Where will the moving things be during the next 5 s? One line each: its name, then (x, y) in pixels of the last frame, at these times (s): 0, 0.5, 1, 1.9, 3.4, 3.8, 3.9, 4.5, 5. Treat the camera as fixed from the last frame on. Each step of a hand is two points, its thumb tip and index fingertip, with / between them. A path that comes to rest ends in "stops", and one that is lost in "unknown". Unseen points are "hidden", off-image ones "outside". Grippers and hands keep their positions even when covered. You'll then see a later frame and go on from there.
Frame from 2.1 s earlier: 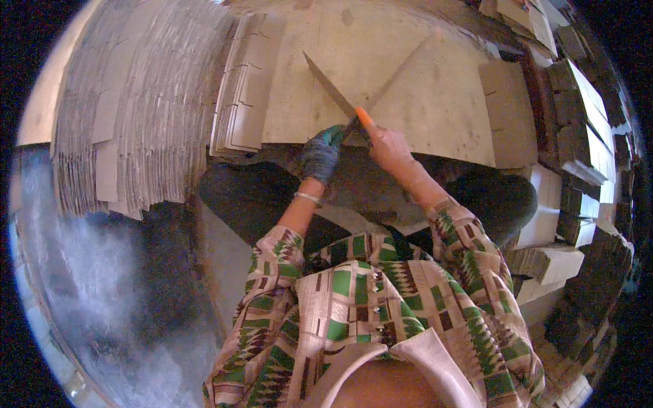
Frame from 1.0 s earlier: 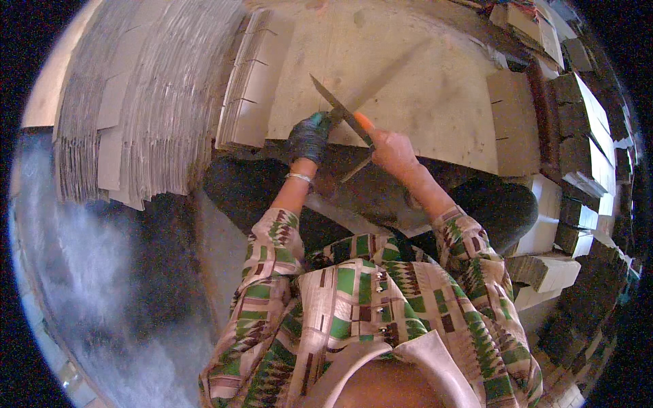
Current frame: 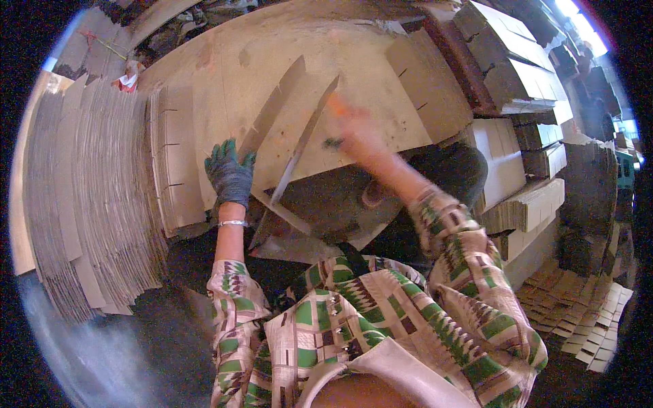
long slotted cardboard strip: (260, 128) (246, 145) (246, 145) (263, 130) (258, 135) (250, 137) (278, 114) (41, 158) hidden
short slotted cardboard strip: (281, 211) (231, 202) (231, 202) (231, 202) (260, 189) (266, 202) (280, 180) hidden hidden
long slotted cardboard strip: (296, 158) (293, 141) (292, 146) (297, 162) (302, 146) (285, 168) (310, 140) hidden hidden
short slotted cardboard strip: (426, 86) (420, 59) (292, 83) (282, 107) (277, 112) (277, 112) (304, 98) hidden hidden
short slotted cardboard strip: hidden hidden (424, 87) (424, 87) (275, 130) (274, 146) (303, 140) hidden hidden
left hand: (252, 152)/(235, 141) (306, 136)/(296, 131) (306, 135)/(302, 137) (265, 121)/(261, 126) (288, 169)/(285, 167) (228, 158)/(198, 166) (284, 147)/(259, 142) (57, 191)/(48, 177) (84, 194)/(79, 188)
right hand: (346, 134)/(337, 105) (440, 93)/(443, 81) (331, 126)/(322, 87) (335, 137)/(308, 107) (314, 156)/(290, 128) (349, 122)/(350, 91) (343, 134)/(340, 118) (288, 171)/(287, 166) (297, 185)/(288, 178)

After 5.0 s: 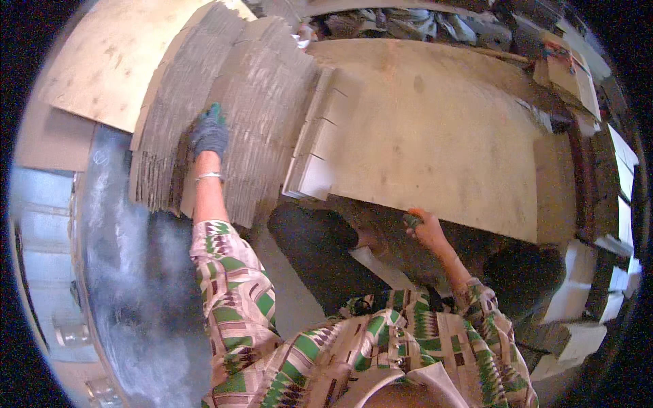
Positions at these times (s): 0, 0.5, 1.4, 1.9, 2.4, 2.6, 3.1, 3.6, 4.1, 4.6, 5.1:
bundle of slotted cardboard strips: hidden hidden (504, 321) (504, 321) (504, 321) (504, 321) (490, 319) (482, 316) (481, 310) stops
left hand: (217, 119)/(214, 112) (319, 138)/(316, 122) (355, 190)/(362, 180) (346, 187)/(345, 179) (346, 184)/(349, 179) (327, 183)/(334, 177) (341, 186)/(347, 181) (341, 202)/(354, 190) (329, 194)/(341, 183) (340, 199)/(344, 187) (339, 199)/(346, 187)
right hand: (411, 222)/(407, 212) (542, 252)/(540, 238) (469, 330)/(494, 311) (462, 327)/(485, 308) (460, 322)/(482, 307) (458, 312)/(478, 296) (438, 312)/(462, 301) (429, 313)/(456, 300) (440, 311)/(457, 297) (438, 314)/(455, 299) (435, 315)/(451, 300)

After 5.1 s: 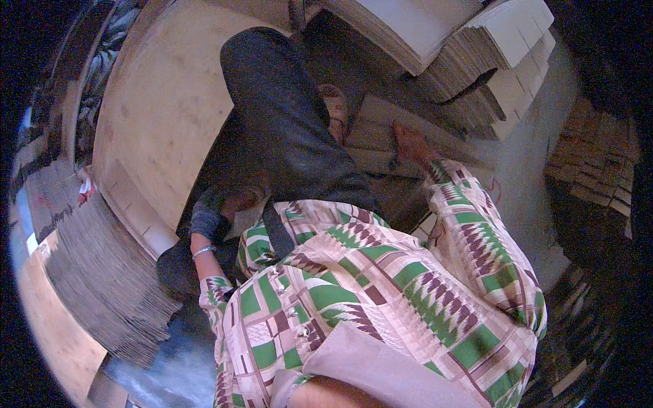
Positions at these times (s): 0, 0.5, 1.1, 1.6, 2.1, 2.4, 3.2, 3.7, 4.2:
bundle of slotted cardboard strips: (398, 141) (377, 124) (271, 19) (102, 95) (162, 128) (134, 159) (115, 239) (112, 186) (101, 215)
long slotted cardboard strip: hidden hidden hidden hidden hidden hidden hidden (125, 166) (111, 171)
left hand: (230, 207)/(223, 193) (227, 212)/(223, 197) (222, 126)/(226, 112) (109, 123)/(136, 100) (176, 145)/(179, 154) (155, 165)/(160, 173) (140, 256)/(141, 274) (166, 214)/(146, 231) (140, 215)/(141, 216)
right hand: (403, 150)/(397, 126) (410, 136)/(409, 105) (345, 32)/outside (111, 43)/(123, 49) (186, 100)/(193, 103) (155, 125)/(162, 149) (146, 192)/(148, 178) (195, 44)/(181, 14) outside

